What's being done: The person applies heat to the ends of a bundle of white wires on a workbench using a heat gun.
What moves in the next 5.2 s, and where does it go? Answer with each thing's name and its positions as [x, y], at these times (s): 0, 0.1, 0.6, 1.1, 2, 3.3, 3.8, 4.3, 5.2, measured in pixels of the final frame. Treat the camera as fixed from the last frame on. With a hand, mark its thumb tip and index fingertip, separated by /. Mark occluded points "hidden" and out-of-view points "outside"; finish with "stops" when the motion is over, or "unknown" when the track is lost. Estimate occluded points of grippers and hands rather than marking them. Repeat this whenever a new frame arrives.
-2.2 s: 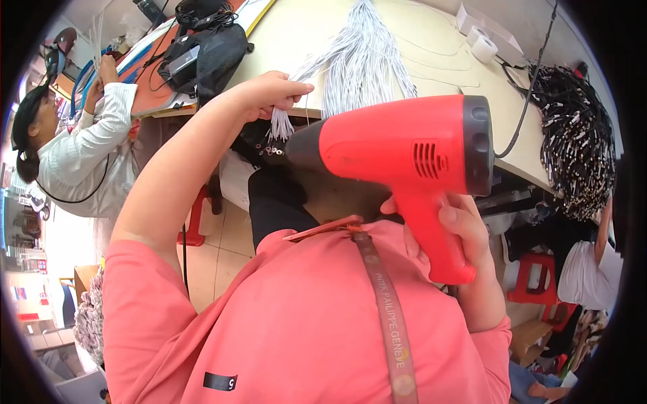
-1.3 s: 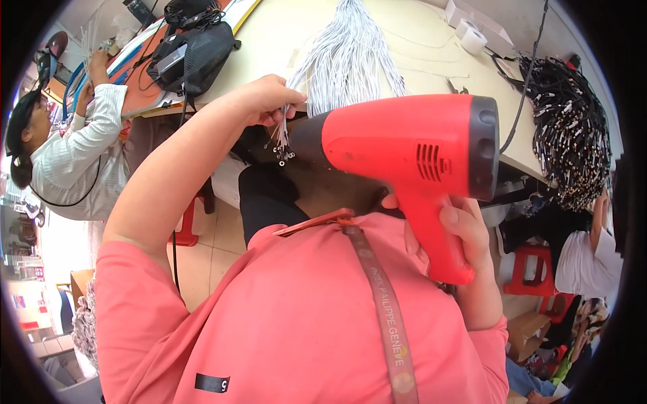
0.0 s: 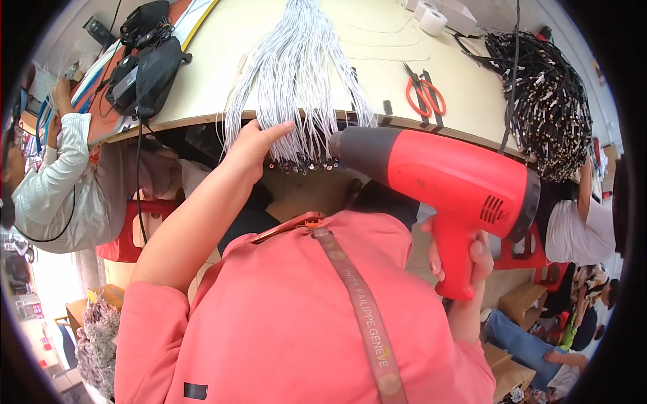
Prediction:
red heat gun: [445, 184] [444, 184] [436, 184] [436, 185] [404, 184] [450, 208] [427, 208] [474, 211] [487, 155]
bundle of white wires: [295, 81] [295, 81] [293, 84] [294, 85] [292, 82] [283, 73] [288, 69] stops
left hand: [293, 123]/[289, 119] [294, 121]/[293, 116] [261, 131]/[268, 119] [248, 130]/[243, 121] [237, 138]/[237, 121] [299, 141]/[308, 139] [286, 118]/[311, 104] [294, 10]/[272, 8] [282, 12]/[274, 4]
right hand: [482, 240]/[444, 203] [480, 240]/[442, 204] [475, 238]/[437, 203] [473, 244]/[436, 205] [442, 240]/[399, 216] [477, 255]/[447, 223] [462, 253]/[427, 233] [500, 255]/[469, 226] [499, 187]/[510, 160]

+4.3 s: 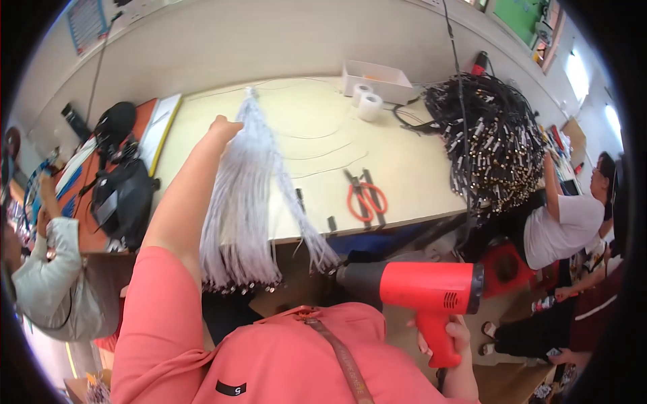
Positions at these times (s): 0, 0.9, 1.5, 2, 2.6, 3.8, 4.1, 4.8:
red heat gun: [425, 291] [429, 237] [417, 129] [413, 125] [406, 123] stops
bundle of white wires: [245, 197] [245, 197] [245, 197] [245, 197] [245, 197] [264, 180] stops
few loose white wires: [318, 155] [318, 155] [318, 155] [318, 155] [318, 155] [251, 162] [408, 69] [277, 163]
left hand: [243, 125]/[224, 122] [232, 131]/[225, 120] [216, 178]/[210, 161] [219, 171]/[213, 162] [239, 119]/[232, 115] [256, 101]/[245, 105] stops
right hand: [451, 323]/[423, 303] [442, 268]/[450, 240] [427, 164]/[430, 136] [411, 148]/[415, 127] [298, 139]/[300, 137] [264, 167]/[260, 168] [391, 21]/[382, 10] [286, 163]/[288, 157]

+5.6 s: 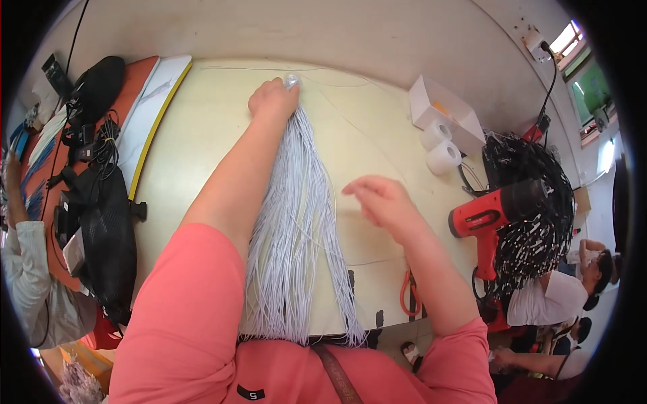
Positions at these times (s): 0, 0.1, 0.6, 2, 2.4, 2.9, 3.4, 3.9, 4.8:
bundle of white wires: [291, 212] [291, 211] [290, 212] [289, 213] [280, 218] [277, 224] [287, 218] [284, 211] [282, 211]
few loose white wires: [359, 136] [359, 136] [307, 230] [507, 109] [505, 155] [446, 186] [352, 229] [351, 262] [574, 229]
right hand: [352, 195]/[343, 200] [351, 196]/[342, 196] [321, 245]/[313, 241] [546, 110]/[536, 101] [541, 90]/[533, 80] [435, 158]/[429, 143] [350, 258]/[352, 253] [363, 269]/[360, 263] [605, 260]/[605, 245]

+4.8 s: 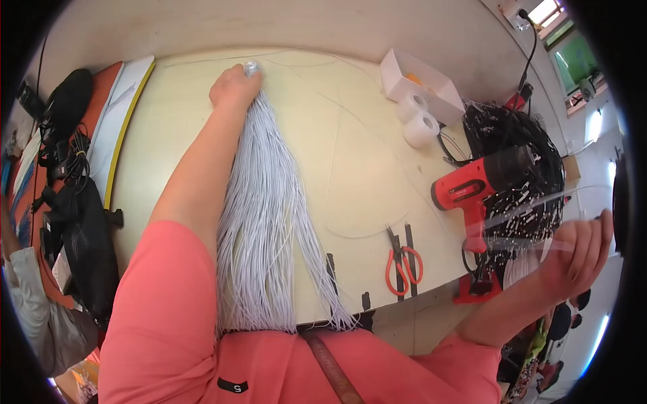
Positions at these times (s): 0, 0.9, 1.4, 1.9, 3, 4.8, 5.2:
bundle of white wires: [259, 200] [251, 201] [251, 221] stops
few loose white wires: [566, 197] [332, 164] [322, 120] [355, 175] [330, 147] [491, 287] [495, 307]
left hand: [259, 73]/[242, 76] [251, 72]/[233, 76] [250, 62]/[245, 54] [326, 150]/[327, 153] [328, 157]/[317, 140] [492, 290]/[488, 274] [550, 305]/[539, 282]
right hand: [601, 229]/[601, 215] [381, 185]/[387, 186] [328, 122]/[335, 119] [362, 136]/[360, 131] [345, 152]/[345, 147] [543, 273]/[530, 254] [528, 301]/[507, 291]

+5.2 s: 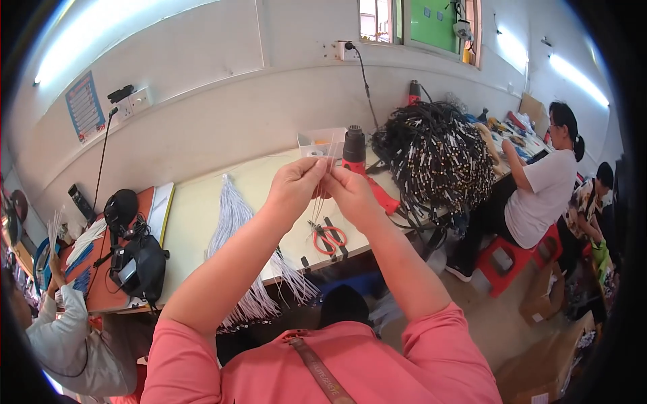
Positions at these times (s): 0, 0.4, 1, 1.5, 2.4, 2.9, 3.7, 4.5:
few loose white wires: [321, 192] [318, 193] [313, 193] [314, 196] [251, 143] [216, 140] [232, 199] [247, 154]
left hand: [324, 159]/[334, 162] [324, 166]/[331, 168] [320, 167]/[325, 172] [319, 172]/[329, 177] [146, 78]/[156, 73] [88, 84]/[96, 77] [131, 187]/[135, 188] [193, 196]/[193, 198]
right hand: [323, 172]/[313, 179] [318, 177]/[306, 188] [328, 158]/[323, 155] [328, 158]/[322, 155] [321, 184]/[320, 186] [314, 191]/[317, 191] [328, 177]/[328, 182] [301, 165]/[302, 162]

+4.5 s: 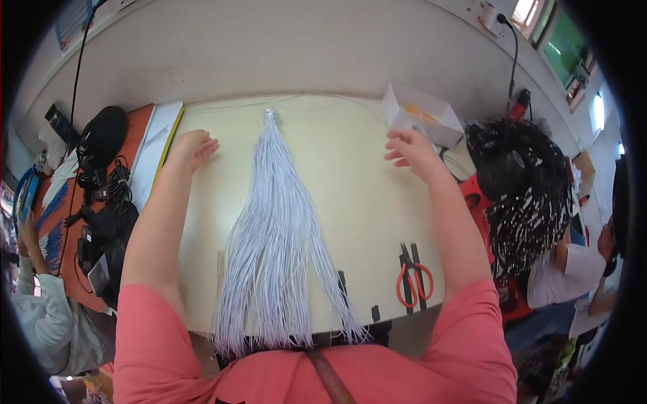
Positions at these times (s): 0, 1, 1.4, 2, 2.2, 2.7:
red-handled scissors: [412, 280] [418, 193] [419, 117] stops
left hand: [204, 132]/[204, 132] [205, 232]/[207, 222] [203, 241]/[206, 229] [205, 237]/[207, 227] [203, 219]/[206, 214] [254, 150]/[249, 146]
right hand: [392, 140]/[390, 132] [416, 197]/[419, 183] [421, 113]/[422, 106] [375, 170]/[367, 159] [362, 258]/[355, 244] [370, 278]/[364, 267]

